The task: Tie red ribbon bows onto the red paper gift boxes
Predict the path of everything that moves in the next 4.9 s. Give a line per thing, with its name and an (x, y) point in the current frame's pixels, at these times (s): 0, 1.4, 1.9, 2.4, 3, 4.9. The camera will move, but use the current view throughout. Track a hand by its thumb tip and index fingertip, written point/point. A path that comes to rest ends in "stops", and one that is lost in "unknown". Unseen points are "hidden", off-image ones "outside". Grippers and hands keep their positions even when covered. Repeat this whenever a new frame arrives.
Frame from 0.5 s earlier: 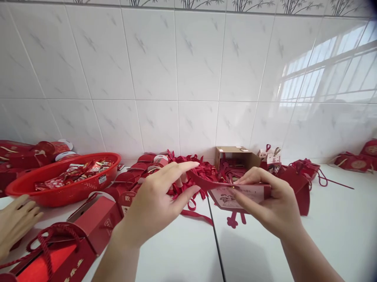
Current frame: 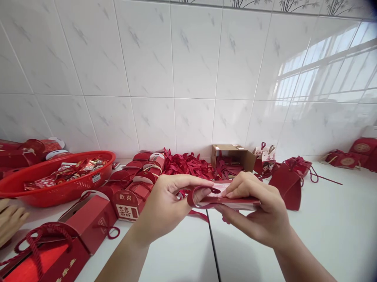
red gift box with pink picture panel: (227, 200) (229, 204) (227, 204) (229, 206) (212, 204) (269, 179)
square red gift box with rope handle: (131, 202) (131, 202) (131, 202) (131, 202) (131, 202) (141, 198)
red satin ribbon: (199, 215) hidden hidden hidden hidden (181, 209)
left hand: (209, 192)/(217, 187) (219, 218)/(244, 232) (218, 216)/(239, 227) (219, 215)/(226, 189) (212, 182)/(206, 173) (136, 193)/(132, 195)
right hand: (220, 204)/(234, 209) (233, 226)/(223, 211) (230, 221)/(235, 219) (228, 215)/(238, 219) (215, 187)/(221, 184) (194, 209)/(199, 213)

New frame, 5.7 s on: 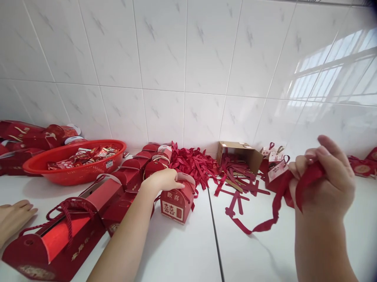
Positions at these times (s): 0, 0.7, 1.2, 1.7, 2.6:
square red gift box with rope handle: (177, 201) (179, 202) (193, 208) stops
red satin ribbon: (277, 204) (257, 203) (248, 207) (223, 216) (229, 218)
left hand: (185, 182)/(176, 189) (188, 191)/(189, 189) (192, 198)/(198, 200) stops
right hand: (316, 151)/(321, 140) (251, 155)/(252, 152) (236, 163)/(238, 158) (217, 180)/(214, 179) (222, 182)/(220, 182)

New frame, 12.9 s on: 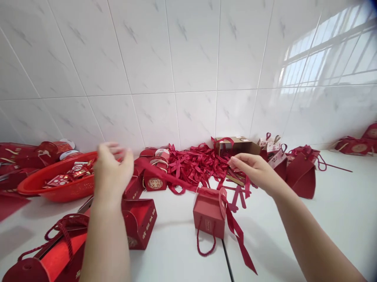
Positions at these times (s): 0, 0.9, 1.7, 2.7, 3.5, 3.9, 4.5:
square red gift box with rope handle: (210, 213) (208, 251) (211, 260) stops
red satin ribbon: hidden (224, 219) (218, 212) (217, 218) (210, 221) (210, 221) (209, 191)
right hand: (228, 162)/(227, 168) (218, 223)/(233, 229) (236, 242)/(245, 260) (257, 186)/(251, 183) (235, 156)/(229, 161) (246, 149)/(240, 154) (217, 183)/(207, 179)

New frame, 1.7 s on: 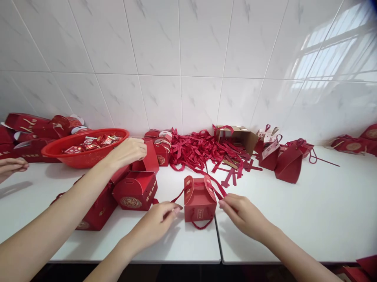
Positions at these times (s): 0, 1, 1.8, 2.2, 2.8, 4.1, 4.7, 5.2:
red satin ribbon: (210, 180) (208, 179) (202, 174) (203, 174) (204, 153) (200, 185) (202, 187) (204, 190)
left hand: (179, 207)/(180, 216) (161, 150)/(165, 151) (181, 128)/(183, 126) (186, 131)/(188, 133) (209, 146)/(198, 137) (155, 172)/(159, 175) (192, 186)/(183, 190) (190, 201)/(183, 205)
right hand: (222, 200)/(227, 214) (244, 160)/(240, 158) (227, 128)/(222, 134) (236, 122)/(231, 126) (210, 146)/(203, 144) (251, 178)/(247, 173) (212, 184)/(215, 175) (223, 187)/(231, 200)

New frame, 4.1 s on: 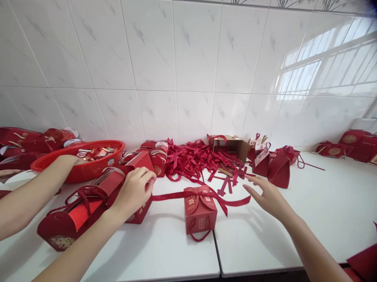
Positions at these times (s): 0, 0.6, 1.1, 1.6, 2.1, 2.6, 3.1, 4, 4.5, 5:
square red gift box with rope handle: (200, 211) (199, 212) (201, 213) (204, 225) (207, 220) (206, 219) (206, 218) (204, 218) (202, 218) (269, 171)
red satin ribbon: (197, 194) (199, 196) (201, 199) (206, 204) (209, 200) (206, 199) (202, 204) (202, 205) (202, 204) (273, 161)
left hand: (153, 184)/(157, 186) (190, 196)/(181, 200) (187, 211)/(181, 216) (198, 205)/(209, 208) (199, 207)/(212, 205) (202, 202)/(205, 207) (189, 201)/(188, 209) (188, 198)/(182, 204) (188, 199)/(188, 203) (169, 191)/(165, 176)
right hand: (245, 185)/(241, 180) (209, 192)/(211, 184) (219, 196)/(227, 208) (201, 206)/(207, 215) (211, 209)/(215, 208) (210, 207)/(210, 207) (219, 203)/(221, 205) (222, 208)/(226, 210) (214, 241)/(206, 195) (262, 175)/(278, 165)

